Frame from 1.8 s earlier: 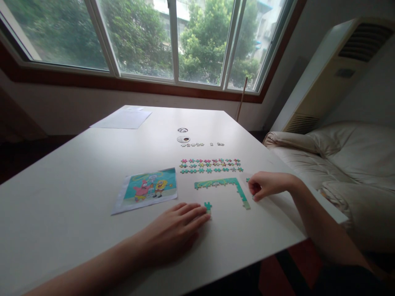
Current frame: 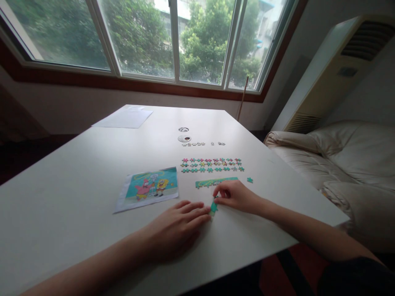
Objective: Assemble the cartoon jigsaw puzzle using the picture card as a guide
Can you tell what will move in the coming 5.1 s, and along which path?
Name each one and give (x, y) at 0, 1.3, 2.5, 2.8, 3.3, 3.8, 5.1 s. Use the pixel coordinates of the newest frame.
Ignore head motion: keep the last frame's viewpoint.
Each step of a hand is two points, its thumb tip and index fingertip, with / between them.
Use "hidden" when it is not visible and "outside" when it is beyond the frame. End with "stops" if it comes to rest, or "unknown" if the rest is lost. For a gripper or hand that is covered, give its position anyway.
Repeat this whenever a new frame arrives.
teal puzzle piece: (250, 180) (250, 180) (248, 180) (248, 179) (236, 183) (223, 190) (217, 192)
right hand: (215, 202)/(214, 199) (250, 185)/(251, 182) (248, 185)/(247, 181) (248, 185)/(247, 182) (235, 187)/(233, 186) (224, 194)/(224, 192) (217, 194)/(217, 192)

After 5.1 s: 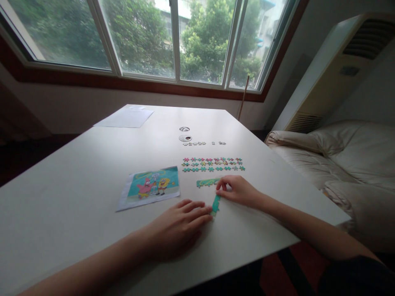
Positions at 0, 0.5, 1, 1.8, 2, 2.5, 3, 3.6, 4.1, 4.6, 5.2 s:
teal and green puzzle edge segment: (215, 209) (215, 209) (213, 207) (205, 213) (203, 210) (202, 209) stops
teal puzzle piece: (217, 200) (216, 200) (213, 198) (203, 201) (202, 199) (201, 198) stops
teal puzzle piece: (218, 192) (216, 192) (213, 192) (203, 193) (200, 192) (200, 191) stops
left hand: (197, 230)/(215, 222) (197, 231)/(216, 223) (197, 232)/(216, 223) (189, 196)/(194, 192) (189, 196)/(194, 193) (191, 197)/(198, 191) (192, 198)/(199, 192) (197, 219)/(205, 214) (197, 225)/(203, 218) stops
right hand: (218, 193)/(218, 192) (216, 193)/(217, 192) (218, 188)/(219, 189) (207, 192)/(208, 192) (205, 190)/(206, 190) (204, 189)/(205, 188) (205, 189)/(204, 191) (241, 184)/(232, 173) (246, 206)/(233, 177) (245, 205)/(232, 176) (250, 208)/(234, 177)

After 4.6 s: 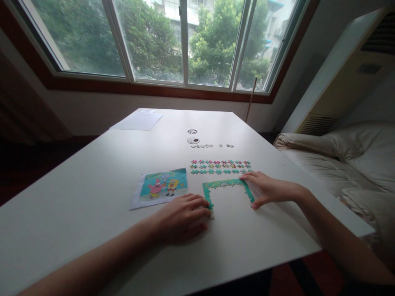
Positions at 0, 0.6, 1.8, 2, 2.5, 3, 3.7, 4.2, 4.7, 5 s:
left hand: (206, 229)/(211, 220) (206, 228)/(211, 220) (143, 179)/(142, 171) (143, 181)/(143, 172) (142, 181)/(144, 171) (142, 181)/(144, 171) (200, 219)/(208, 209) (202, 222)/(211, 217) (204, 226)/(209, 223) (205, 228)/(208, 226)
right hand: (254, 209)/(240, 179) (260, 213)/(242, 180) stops

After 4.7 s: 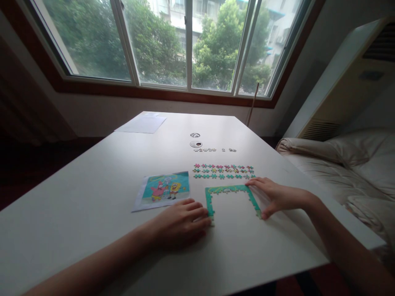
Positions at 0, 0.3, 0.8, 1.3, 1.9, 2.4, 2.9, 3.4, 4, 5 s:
green puzzle piece with dark marks: (235, 150) (235, 150) (235, 150) (235, 150) (234, 151) (236, 153) (236, 160) (236, 214) (246, 205) (230, 240)
right hand: (264, 219)/(246, 185) (264, 221)/(246, 185) (265, 221)/(245, 186) (244, 167)/(243, 166) (232, 153)/(234, 151) (233, 156)/(235, 153) (235, 161)/(236, 159) (239, 219)/(240, 215) (248, 207)/(250, 205) (236, 170)/(238, 170)

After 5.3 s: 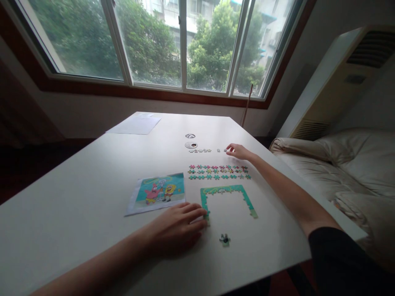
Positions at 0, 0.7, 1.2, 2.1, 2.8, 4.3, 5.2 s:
green puzzle piece with dark marks: (225, 150) (227, 152) (234, 227) (235, 234) stops
light green puzzle piece: (218, 150) (218, 150) (218, 150) (218, 150) (221, 157) (244, 234) (244, 234)
yellow-green puzzle piece: (209, 150) (209, 150) (209, 150) (209, 150) (209, 150) (211, 151) (215, 162)
right hand: (227, 154)/(227, 151) (224, 153)/(227, 151) (236, 229)/(234, 223) (220, 152)/(219, 149) (220, 158)/(220, 157) (215, 154)/(212, 153) (215, 163)/(216, 162)

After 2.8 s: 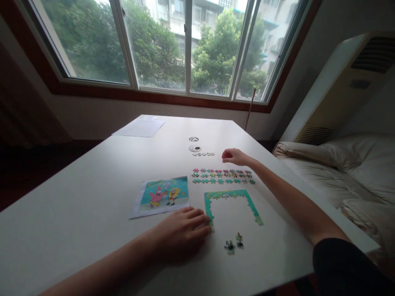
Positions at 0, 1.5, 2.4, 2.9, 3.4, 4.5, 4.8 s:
light green puzzle piece: (224, 160) (249, 241) stops
yellow-green puzzle piece: (213, 154) (214, 154) (219, 166) (228, 211) (229, 225) stops
left hand: (205, 238)/(212, 235) (205, 238)/(212, 235) (205, 238)/(212, 235) (206, 239)/(214, 235) (205, 239)/(214, 234) (179, 202)/(186, 195) (143, 197)/(154, 178)
right hand: (224, 162)/(223, 160) (218, 158)/(216, 156) (219, 167)/(219, 166) (230, 211)/(230, 206) (231, 226)/(230, 222) (231, 220)/(234, 221) (231, 218)/(233, 221)

